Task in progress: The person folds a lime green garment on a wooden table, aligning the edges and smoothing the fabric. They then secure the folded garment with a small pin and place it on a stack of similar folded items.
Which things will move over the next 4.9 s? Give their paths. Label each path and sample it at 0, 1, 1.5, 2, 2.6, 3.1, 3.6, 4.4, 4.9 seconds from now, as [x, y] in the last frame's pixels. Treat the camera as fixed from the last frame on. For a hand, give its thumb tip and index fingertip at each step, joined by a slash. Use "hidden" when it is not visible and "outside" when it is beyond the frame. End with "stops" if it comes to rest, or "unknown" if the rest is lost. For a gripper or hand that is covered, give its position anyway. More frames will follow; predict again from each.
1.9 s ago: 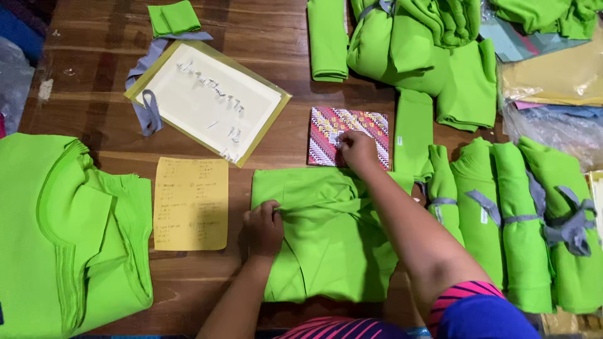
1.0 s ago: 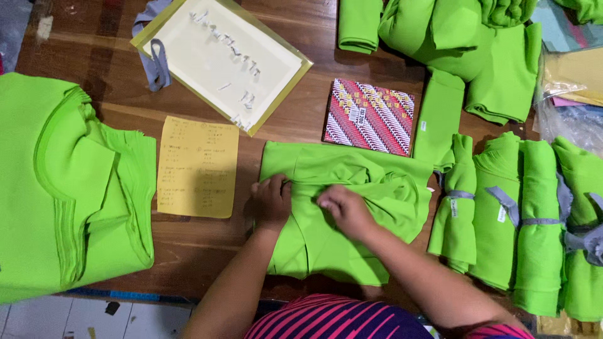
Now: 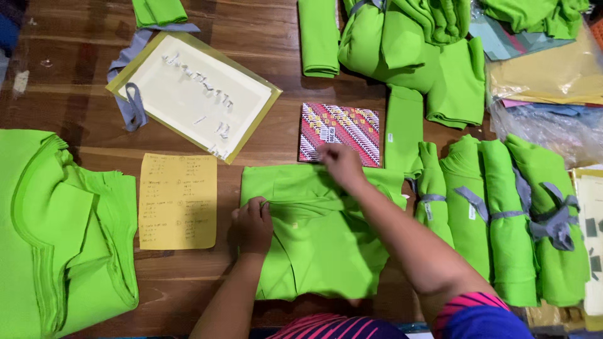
small yellow sticker: hidden [313, 120] hidden hidden [330, 240] [330, 240] [330, 240] hidden hidden
small yellow sticker: hidden hidden hidden hidden hidden [368, 129] [376, 167] [392, 240] [388, 230]
left hand: [267, 204]/[262, 202] [265, 205]/[260, 201] [265, 204]/[261, 201] [265, 204]/[262, 201] [266, 207]/[262, 204] [264, 207]/[261, 204] [266, 206]/[263, 202] [341, 238]/[340, 239] [272, 191]/[272, 186]
right hand: [319, 161]/[315, 157] [312, 128]/[313, 128] [335, 237]/[333, 237] [338, 252]/[332, 240] [373, 150]/[372, 148] [367, 134]/[373, 131] [399, 171]/[396, 173] [395, 242]/[387, 244] [391, 233]/[387, 232]

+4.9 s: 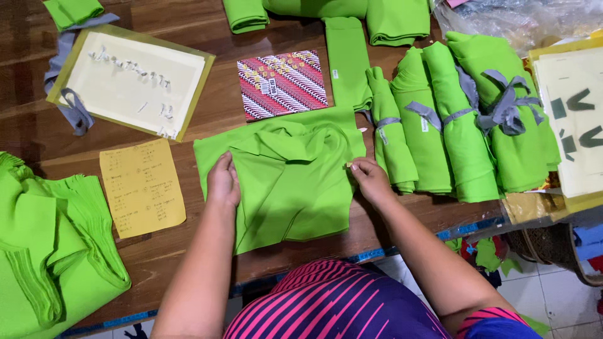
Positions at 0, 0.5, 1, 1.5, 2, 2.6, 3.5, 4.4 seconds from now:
stack of small lime green fabric pieces: [281, 177] [283, 178] [280, 179] [282, 179] [281, 184] [289, 184] [283, 192] [309, 203]
small yellow sticker: [350, 165] [361, 182] hidden hidden hidden hidden [331, 172] hidden
left hand: [228, 157]/[228, 152] [265, 183]/[217, 157] [281, 182]/[273, 176] [297, 183]/[293, 164] [324, 190]/[331, 174] [232, 177]/[208, 168] [271, 163]/[262, 137] [273, 250]/[267, 225]
right hand: [352, 168]/[349, 168] [373, 167]/[364, 171] [333, 124]/[315, 125] [324, 129]/[317, 138] [350, 117]/[337, 125] [341, 121]/[350, 109] [332, 177]/[325, 182] [346, 225]/[350, 241]

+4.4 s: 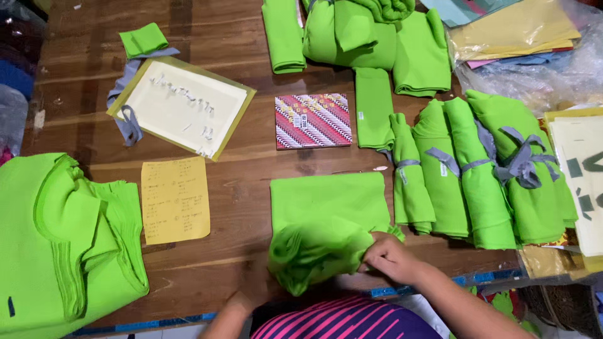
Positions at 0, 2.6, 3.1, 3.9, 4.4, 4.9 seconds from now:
stack of small lime green fabric pieces: [328, 231] [222, 33] stops
folded lime green fabric stack with dark mark: [64, 243] [64, 243] [64, 243] [121, 245] [122, 242] [206, 214]
small yellow sticker: hidden hidden hidden hidden [54, 235] [205, 203]
left hand: [292, 271]/[287, 246] [229, 196]/[236, 195] [68, 260]/[55, 268] [97, 311]/[94, 307] outside [64, 263]/[77, 235]
right hand: [366, 254]/[367, 270] [249, 49]/[249, 49] [314, 221]/[305, 219] [77, 208]/[123, 194] [38, 243]/[60, 207] [188, 194]/[210, 175]

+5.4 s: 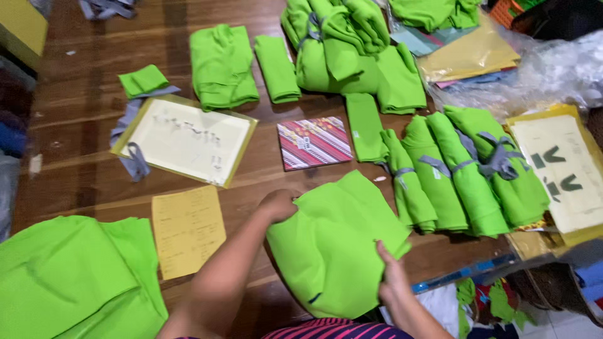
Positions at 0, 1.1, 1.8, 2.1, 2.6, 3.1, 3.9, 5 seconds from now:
folded lime green fabric stack with dark mark: [337, 245] [305, 239] [306, 234] [302, 233] [306, 236] [307, 236] [309, 239] [306, 232]
small yellow sticker: hidden hidden [400, 217] [398, 231] [371, 230] [362, 201] hidden hidden
left hand: [294, 209]/[307, 200] [344, 257]/[341, 229] [373, 250]/[370, 250] [368, 249]/[367, 250] [279, 219]/[274, 216] [282, 220]/[272, 214] [311, 227]/[293, 202] [303, 221]/[286, 194]
right hand: [376, 243]/[382, 237] [370, 211]/[374, 203] [403, 219]/[399, 218] [401, 234]/[395, 234] [376, 230]/[371, 225] [366, 202]/[363, 194] [343, 222]/[336, 211] [300, 143]/[297, 139]

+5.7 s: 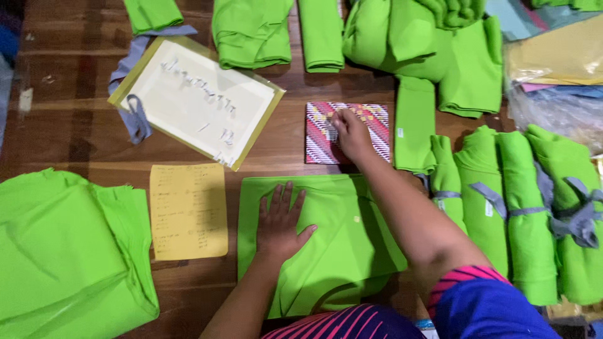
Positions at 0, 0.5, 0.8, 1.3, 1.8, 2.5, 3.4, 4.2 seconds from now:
small yellow sticker: [333, 116] [408, 242] [418, 253] [434, 261] [432, 263] [398, 236] hidden [356, 224]
left hand: [315, 226]/[302, 192] [318, 226]/[303, 193] [381, 277]/[384, 250] [386, 261]/[388, 255] [385, 258]/[388, 258] [261, 226]/[261, 229] [282, 224]/[277, 216] [292, 228]/[290, 213]
right hand: [335, 122]/[333, 120] [410, 245]/[400, 248] [420, 258]/[401, 253] [439, 265]/[410, 260] [438, 267]/[410, 261] [406, 240]/[390, 227] [363, 238]/[356, 226] [329, 137]/[327, 129]

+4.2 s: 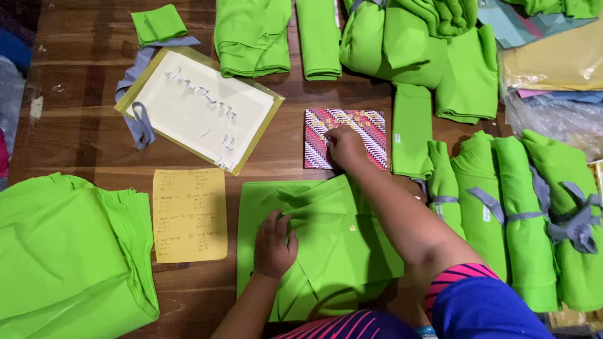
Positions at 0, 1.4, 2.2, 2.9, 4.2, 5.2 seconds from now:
small yellow sticker: hidden hidden hidden [386, 258] [355, 237] [355, 237]
left hand: [291, 232]/[289, 217] [298, 235]/[297, 220] [384, 261]/[384, 255] [278, 224]/[282, 223] [329, 254]/[324, 217] [330, 253]/[323, 216]
right hand: [329, 142]/[326, 135] [395, 261]/[415, 243] [385, 267]/[410, 246] [382, 262]/[382, 247] [323, 120]/[317, 118] [321, 124]/[317, 129]

